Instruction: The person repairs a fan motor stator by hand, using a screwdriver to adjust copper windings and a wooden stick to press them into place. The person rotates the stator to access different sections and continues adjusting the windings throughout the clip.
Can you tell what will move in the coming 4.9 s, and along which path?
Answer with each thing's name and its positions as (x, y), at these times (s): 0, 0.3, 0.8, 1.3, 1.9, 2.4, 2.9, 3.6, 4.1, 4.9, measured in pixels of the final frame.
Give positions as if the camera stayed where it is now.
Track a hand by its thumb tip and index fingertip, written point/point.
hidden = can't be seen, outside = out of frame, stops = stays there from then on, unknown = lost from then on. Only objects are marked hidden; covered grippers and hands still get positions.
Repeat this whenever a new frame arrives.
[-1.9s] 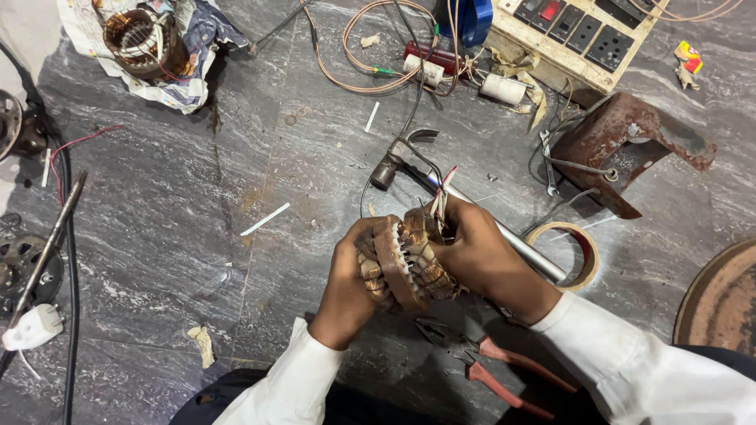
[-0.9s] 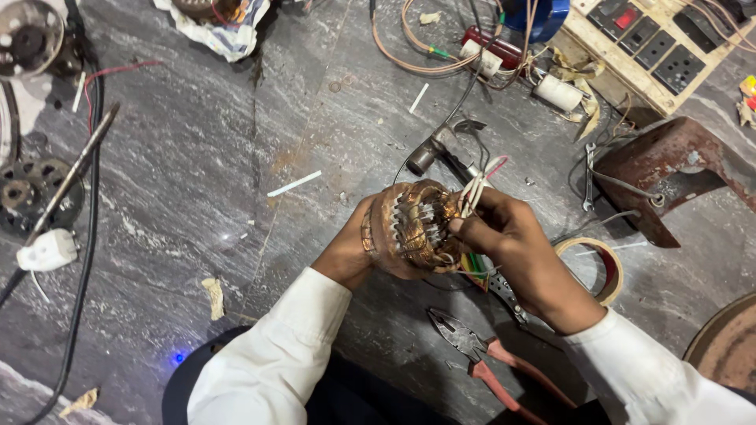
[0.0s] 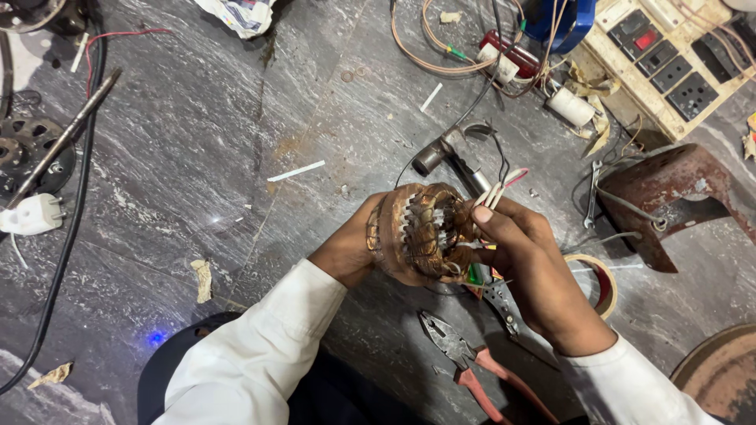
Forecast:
copper-wound fan motor stator: (419, 234) (413, 235) (407, 237) (377, 193) (407, 218) (418, 232) (418, 234) (417, 235) (414, 236) (416, 241)
green-handled screwdriver: (474, 273) (474, 273) (474, 273) (467, 256) (611, 256) (521, 256) (506, 257) (510, 249) (499, 256) (502, 250)
left hand: (420, 227)/(436, 195) (438, 262)/(454, 224) (433, 274)/(444, 228) (389, 187)/(401, 159) (418, 203)/(432, 184) (427, 215)/(446, 198) (422, 201)/(440, 199) (416, 199)/(437, 205) (415, 203)/(435, 207) (405, 207)/(408, 196)
right hand: (484, 211)/(461, 212) (476, 214)/(453, 222) (497, 188)/(450, 225) (456, 247)/(475, 240) (571, 248)/(541, 241) (481, 256)/(483, 250) (480, 262)/(477, 248) (477, 243)/(479, 240) (471, 264)/(467, 251) (476, 259)/(467, 245)

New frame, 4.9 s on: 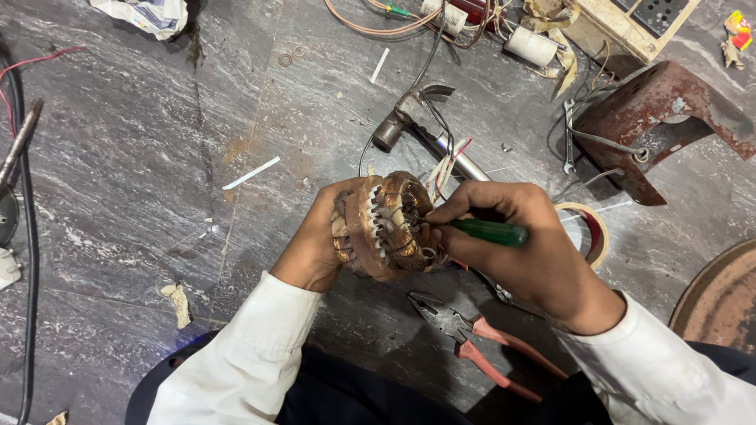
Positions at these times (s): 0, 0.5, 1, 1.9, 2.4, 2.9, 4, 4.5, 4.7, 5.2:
green-handled screwdriver: (468, 227) (487, 227) (475, 231) (474, 235) (470, 236) (474, 236) (478, 230) stops
left hand: (367, 193)/(373, 179) (380, 190)/(405, 186) (388, 205)/(404, 186) (367, 206)/(366, 185) (385, 209)/(400, 192) (384, 214)/(395, 192) (395, 223)/(400, 189) stops
right hand: (442, 239)/(431, 226) (460, 239)/(456, 232) (459, 247)/(444, 228) (471, 256)/(439, 236) (465, 258)/(436, 238) (463, 257)/(441, 239) (459, 247)/(444, 230) (463, 252)/(445, 235) (459, 249)/(447, 231) (455, 246)/(440, 230)

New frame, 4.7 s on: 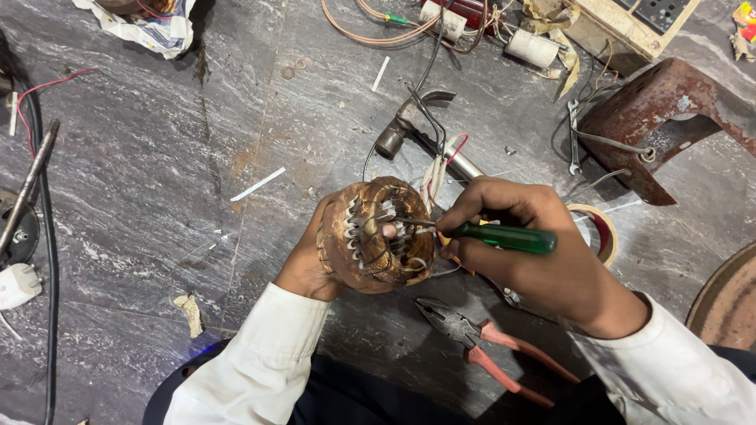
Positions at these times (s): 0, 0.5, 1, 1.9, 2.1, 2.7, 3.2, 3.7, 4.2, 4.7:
left hand: (392, 231)/(400, 194) (392, 229)/(402, 194) (388, 225)/(400, 195) (384, 220)/(402, 192) (387, 219)/(402, 192) (382, 210)/(408, 202) (397, 225)/(409, 199) (371, 195)/(408, 189) (378, 203)/(397, 184) (381, 214)/(400, 186)

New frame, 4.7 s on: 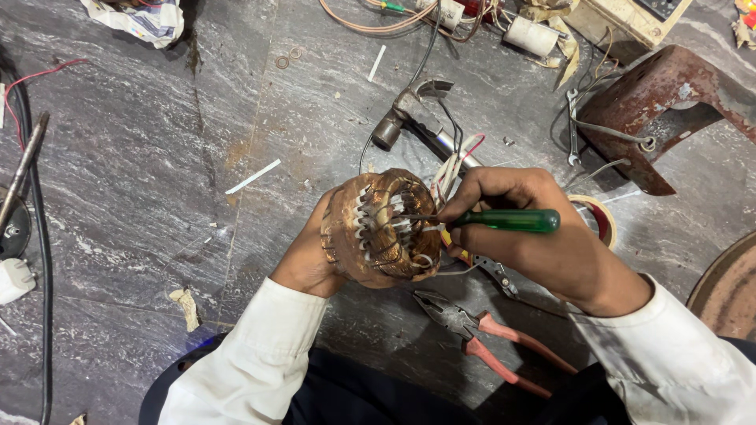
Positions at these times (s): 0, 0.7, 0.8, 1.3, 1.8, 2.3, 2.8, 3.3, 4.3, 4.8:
copper-wound fan motor stator: (382, 228) (388, 239) (389, 238) (340, 200) (276, 164) (347, 199) (355, 220) (354, 212) (358, 211) (361, 211)
green-handled screwdriver: (480, 218) (484, 219) (481, 217) (513, 187) (544, 134) stops
left hand: (378, 209)/(398, 180) (393, 222)/(410, 198) (396, 232)/(410, 196) (328, 175)/(337, 158) (256, 158)/(263, 140) (337, 182)/(330, 159) (362, 188)/(370, 178) (351, 190)/(364, 171) (353, 191)/(362, 173) (362, 179)/(340, 127)
right hand: (461, 235)/(451, 227) (460, 238)/(452, 230) (458, 235)/(449, 230) (502, 190)/(492, 169) (425, 232)/(410, 205) (397, 248)/(391, 223) (425, 215)/(428, 206) (578, 242)/(572, 198) (607, 307)/(613, 284) (693, 188)/(724, 165)

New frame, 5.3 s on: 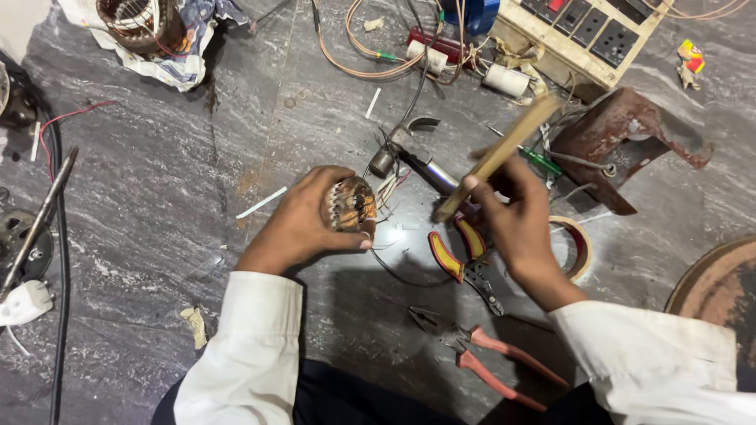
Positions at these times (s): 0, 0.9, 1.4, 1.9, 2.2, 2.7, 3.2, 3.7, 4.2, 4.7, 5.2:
copper-wound fan motor stator: (348, 208) (350, 214) (362, 224) (365, 226) (365, 226) (368, 226) (370, 224) (364, 226) stops
wooden stick: (497, 158) (492, 215) (468, 216) (445, 225) (451, 225) (467, 219) (470, 209) (450, 226) (455, 222) (453, 229) (464, 221)
left hand: (368, 247)/(353, 173) (339, 177)/(349, 178) (360, 182)/(369, 186) (360, 179)/(373, 191) (363, 181)/(372, 190) (363, 182)/(372, 188) (364, 181)/(372, 189) (363, 182)/(372, 191) (362, 184)/(371, 190) stops
right hand: (470, 179)/(476, 165) (413, 213)/(409, 215) (391, 224)/(388, 219) (389, 238)/(383, 222) (392, 235)/(385, 223) (395, 228)/(389, 224) (397, 222)/(391, 222) (387, 234)/(380, 227) (387, 234)/(380, 227) (388, 236)/(383, 226) (395, 226)/(389, 222)

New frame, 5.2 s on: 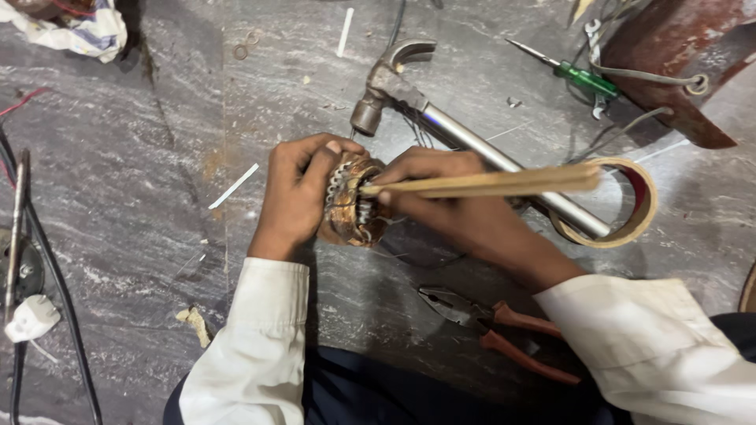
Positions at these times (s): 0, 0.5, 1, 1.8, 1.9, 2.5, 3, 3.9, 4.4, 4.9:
wooden stick: (480, 184) (483, 179) (456, 189) (474, 181) (474, 180) (475, 186) (475, 188) (481, 187) (486, 205) (491, 201)

